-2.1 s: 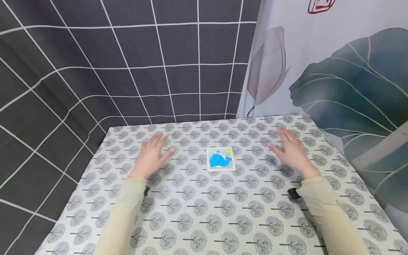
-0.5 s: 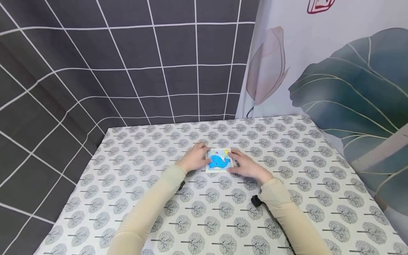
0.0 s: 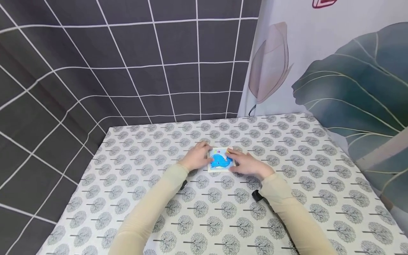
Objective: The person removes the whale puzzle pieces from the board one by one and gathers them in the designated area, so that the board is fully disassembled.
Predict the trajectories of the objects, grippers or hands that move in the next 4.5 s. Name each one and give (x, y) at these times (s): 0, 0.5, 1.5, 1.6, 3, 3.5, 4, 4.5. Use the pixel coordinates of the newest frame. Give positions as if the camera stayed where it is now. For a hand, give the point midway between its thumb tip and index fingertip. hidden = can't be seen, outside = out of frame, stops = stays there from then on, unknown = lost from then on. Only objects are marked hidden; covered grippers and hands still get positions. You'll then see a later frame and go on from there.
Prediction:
light blue corner puzzle piece: (214, 151) (213, 151) (212, 148) (210, 147) (153, 145) (151, 148) stops
left hand: (216, 154) (216, 154) (213, 148) (211, 145) (151, 142) (148, 146) (147, 147) (152, 142)

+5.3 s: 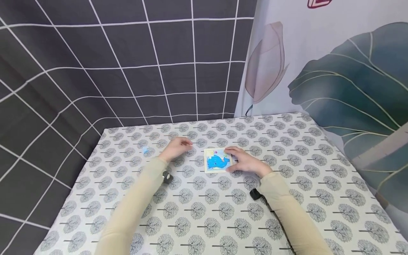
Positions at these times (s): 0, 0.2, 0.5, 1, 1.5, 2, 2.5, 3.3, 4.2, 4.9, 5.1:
puzzle piece with pink spout: (217, 152) (217, 152) (217, 152) (217, 152) (217, 152) (217, 153) (217, 153) (217, 152) (217, 152) (201, 144) (183, 143)
left hand: (194, 146) (201, 147) (212, 152) (216, 155) (216, 155) (216, 156) (216, 155) (216, 154) (216, 153) (199, 146) (182, 143)

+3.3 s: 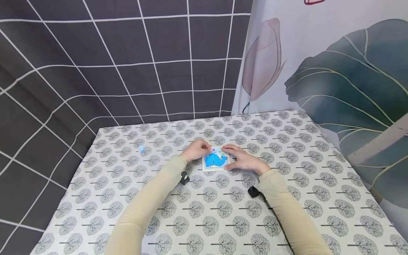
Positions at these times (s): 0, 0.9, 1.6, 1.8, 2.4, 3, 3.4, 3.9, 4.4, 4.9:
puzzle piece with pink spout: (215, 150) (215, 150) (198, 143) (180, 141) (158, 143) (154, 147) stops
left hand: (214, 152) (214, 151) (196, 145) (179, 142) (155, 143) (151, 148) (151, 149) (152, 150) (151, 147) (176, 142)

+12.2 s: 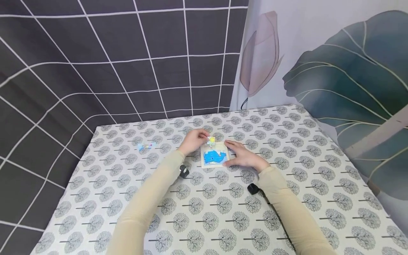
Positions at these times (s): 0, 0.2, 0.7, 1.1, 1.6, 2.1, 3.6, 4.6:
puzzle piece with yellow sun: (212, 141) (201, 140) (176, 136) (166, 139) (163, 143) (163, 144) hidden (164, 144)
left hand: (211, 138) (201, 137) (175, 134) (164, 137) (161, 141) (162, 142) (188, 141) (205, 150)

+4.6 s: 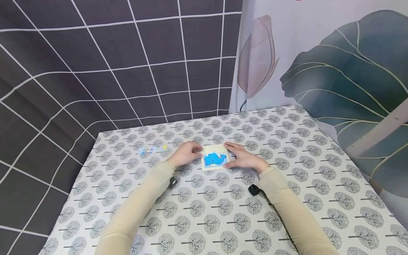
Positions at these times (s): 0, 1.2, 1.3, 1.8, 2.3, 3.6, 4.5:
blue whale-head puzzle piece: (207, 158) (207, 158) (207, 158) (207, 157) (207, 157) (208, 156) (193, 152)
left hand: (205, 152) (209, 158) (209, 158) (209, 158) (209, 158) (209, 158) (194, 150)

